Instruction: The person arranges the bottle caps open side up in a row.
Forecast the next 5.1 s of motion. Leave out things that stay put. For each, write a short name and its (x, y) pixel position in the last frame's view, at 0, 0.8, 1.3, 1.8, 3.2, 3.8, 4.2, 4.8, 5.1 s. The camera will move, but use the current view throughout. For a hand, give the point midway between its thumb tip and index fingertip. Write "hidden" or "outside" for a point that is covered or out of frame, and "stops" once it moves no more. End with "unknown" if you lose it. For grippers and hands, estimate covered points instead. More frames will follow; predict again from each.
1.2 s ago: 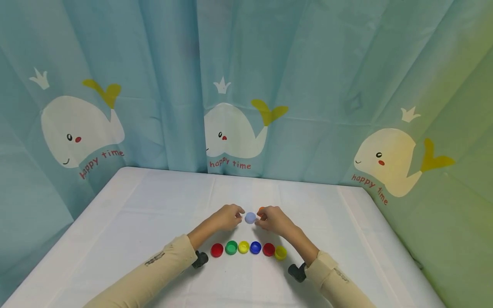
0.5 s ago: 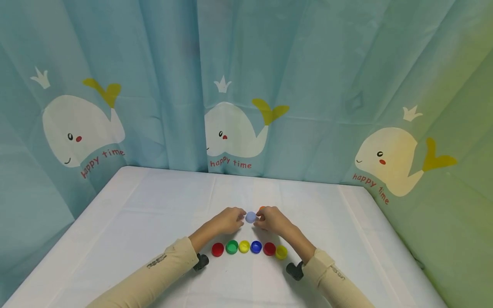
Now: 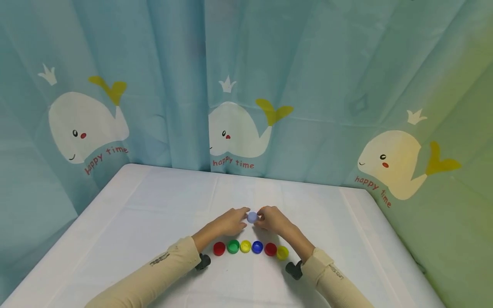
light blue bottle cap: (252, 217) (253, 218) (254, 216) (258, 217) (264, 222) (278, 233) (286, 241) (293, 246) (295, 249)
left hand: (249, 219) (250, 220) (253, 214) (256, 216) (264, 225) (275, 243) (280, 250) (285, 256) (287, 260)
right hand: (255, 223) (254, 223) (253, 220) (257, 221) (267, 231) (281, 243) (290, 251) (296, 256) (299, 260)

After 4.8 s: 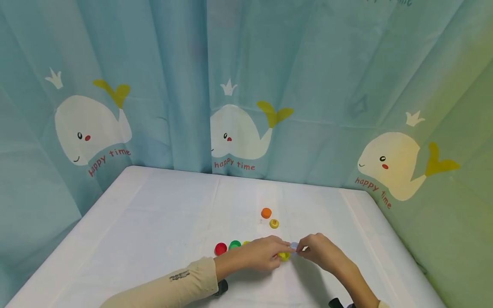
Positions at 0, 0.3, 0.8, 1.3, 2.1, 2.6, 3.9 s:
light blue bottle cap: (294, 246) (296, 249) (295, 253) stops
left hand: (286, 256) (288, 260) (288, 264) (288, 265) (272, 238) (268, 230) (269, 237)
right hand: (297, 256) (300, 260) (297, 264) (297, 265) (286, 238) (280, 226) (275, 226)

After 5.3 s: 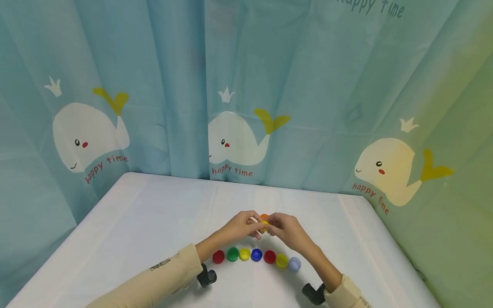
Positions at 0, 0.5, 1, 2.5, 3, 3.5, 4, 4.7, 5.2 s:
small golden yellow bottle cap: (263, 225) (265, 227) (268, 229) (300, 253) (306, 257) (306, 263) stops
left hand: (263, 226) (264, 229) (267, 230) (292, 262) (299, 266) (300, 272) (300, 266) (254, 215) (258, 219)
right hand: (264, 227) (266, 233) (268, 235) (303, 262) (309, 266) (307, 271) (307, 270) (296, 236) (273, 221)

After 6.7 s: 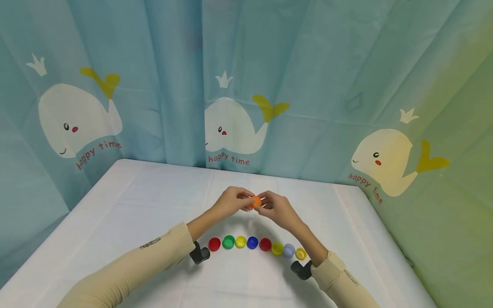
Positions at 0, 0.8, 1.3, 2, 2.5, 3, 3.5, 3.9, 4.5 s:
orange bottle cap: (257, 202) (258, 223) (256, 238) (261, 240) (274, 245) (287, 243) (299, 243) (308, 247) (314, 252)
left hand: (254, 199) (254, 220) (253, 233) (261, 244) (274, 250) (286, 248) (292, 249) (303, 257) (308, 264)
right hand: (255, 205) (259, 222) (258, 239) (262, 242) (274, 247) (288, 245) (300, 246) (310, 250) (316, 258)

